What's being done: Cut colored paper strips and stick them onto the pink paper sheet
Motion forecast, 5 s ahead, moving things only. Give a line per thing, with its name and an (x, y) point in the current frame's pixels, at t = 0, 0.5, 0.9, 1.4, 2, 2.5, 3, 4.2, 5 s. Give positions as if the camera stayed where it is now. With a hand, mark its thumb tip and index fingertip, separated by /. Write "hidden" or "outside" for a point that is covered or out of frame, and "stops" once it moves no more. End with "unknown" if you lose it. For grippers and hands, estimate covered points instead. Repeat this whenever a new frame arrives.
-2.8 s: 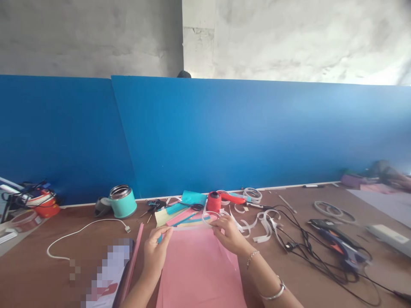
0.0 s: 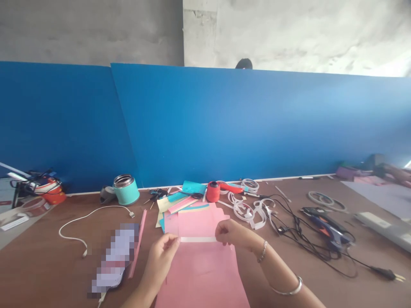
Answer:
white double-sided tape strip: (198, 240) (196, 244) (195, 243) (201, 224) (197, 223) (198, 224) (194, 219) (202, 248) (201, 255)
left hand: (181, 237)/(182, 244) (175, 242)/(176, 241) (175, 235)/(175, 237) (173, 224)/(169, 210) (180, 223)/(182, 221) (182, 229)/(182, 226) (181, 220)/(180, 219) (182, 252)/(184, 236) (176, 263)/(182, 240)
right hand: (221, 240)/(218, 239) (219, 250)/(219, 251) (215, 248)/(215, 247) (221, 230)/(219, 231) (217, 225)/(217, 226) (215, 226)/(217, 225) (210, 220)/(211, 219) (226, 243)/(220, 234) (225, 248)/(219, 243)

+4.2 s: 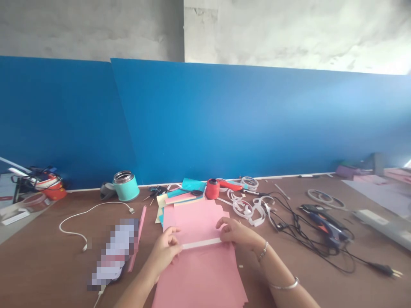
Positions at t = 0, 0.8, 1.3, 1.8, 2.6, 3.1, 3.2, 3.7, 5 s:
white double-sided tape strip: (201, 244) (200, 250) stops
left hand: (181, 248)/(183, 232) (175, 259)/(181, 237) (173, 261)/(183, 239) (174, 260)/(184, 240) (173, 262)/(185, 241) (174, 262)/(183, 235) (174, 262)/(183, 235) (172, 265)/(183, 236) (170, 263)/(183, 235)
right hand: (225, 239)/(219, 231) (224, 244)/(218, 239) (224, 245)/(217, 238) (224, 245)/(217, 237) (223, 246)/(217, 238) (224, 246)/(217, 238) (224, 246)/(217, 237) (224, 247)/(217, 238) (226, 245)/(225, 236)

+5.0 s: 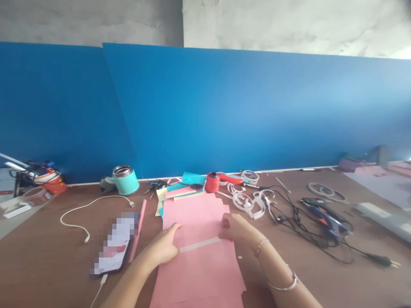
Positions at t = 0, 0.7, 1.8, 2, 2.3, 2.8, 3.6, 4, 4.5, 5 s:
pink paper sheet with blue and yellow stripes: (195, 219) (195, 219) (198, 216) (205, 213) (204, 216) (197, 218) (196, 225) (195, 225) (197, 229) (196, 230)
white double-sided tape strip: (200, 245) (200, 244) (207, 231) (220, 226) (223, 217) (212, 192) stops
left hand: (171, 253)/(183, 227) (175, 243)/(182, 225) (182, 235)/(187, 226) (186, 224)/(190, 210) (203, 193)/(201, 174) (189, 185)/(191, 179) (193, 185)/(194, 186) (196, 186)/(197, 190) (198, 190)/(201, 192) (199, 189)/(202, 191)
right hand: (225, 237)/(225, 228) (225, 236)/(224, 230) (224, 211)/(223, 212) (226, 196)/(226, 197) (212, 180)/(212, 175) (205, 189)/(208, 196) (206, 191)/(206, 197) (202, 188)/(197, 189) stops

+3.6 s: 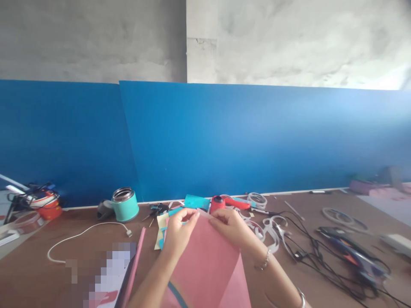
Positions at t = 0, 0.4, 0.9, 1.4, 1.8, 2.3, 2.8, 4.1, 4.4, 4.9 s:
pink paper sheet with blue and yellow stripes: (202, 264) (200, 265) (203, 270) (201, 272) (202, 268) (203, 269) (202, 269) (199, 234) (196, 233) (200, 233)
white double-sided tape strip: (217, 226) (217, 226) (216, 225) (216, 225) hidden hidden hidden (237, 199) (256, 219) hidden
left hand: (198, 212)/(199, 213) (201, 214)/(202, 218) (202, 219)/(207, 220) (204, 218)/(207, 220) (202, 221)/(207, 221) (200, 223)/(207, 223) (202, 223)/(208, 226) (184, 205)/(185, 206) (182, 203)/(182, 204) (182, 203)/(183, 202)
right hand: (212, 219)/(212, 227) (207, 216)/(202, 217) (208, 216)/(203, 219) (209, 217)/(204, 220) (210, 216)/(205, 220) (210, 219)/(203, 222) (211, 219)/(203, 223) (252, 200)/(252, 203) (259, 201)/(259, 201) (225, 202)/(223, 197)

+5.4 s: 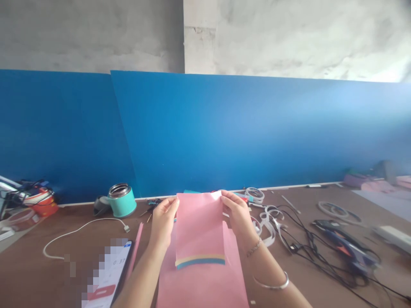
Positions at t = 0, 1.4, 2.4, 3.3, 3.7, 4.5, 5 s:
left hand: (180, 199)/(181, 200) (181, 202)/(176, 204) (179, 202)/(172, 207) (178, 200)/(172, 197) (177, 200)/(172, 197) (176, 199)/(177, 195) (182, 199)/(169, 185)

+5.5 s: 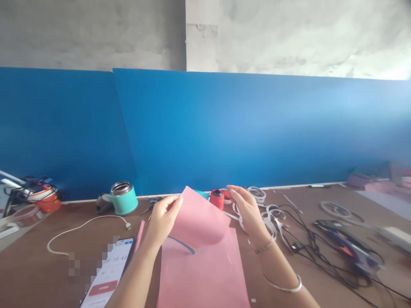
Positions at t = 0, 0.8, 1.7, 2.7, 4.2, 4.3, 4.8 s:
pink paper sheet with blue and yellow stripes: (198, 222) (188, 259) (190, 260) (195, 242) (201, 263) stops
left hand: (184, 200)/(186, 200) (195, 212)/(197, 222) (196, 213)/(195, 225) (187, 202)/(190, 204) (176, 239)/(174, 233) (176, 237)/(174, 232) (154, 218)/(154, 218)
right hand: (229, 191)/(228, 188) (207, 213)/(201, 210) (208, 214)/(205, 210) (216, 199)/(208, 213) (219, 240)/(213, 228) (218, 238)/(213, 225) (221, 235)/(212, 223)

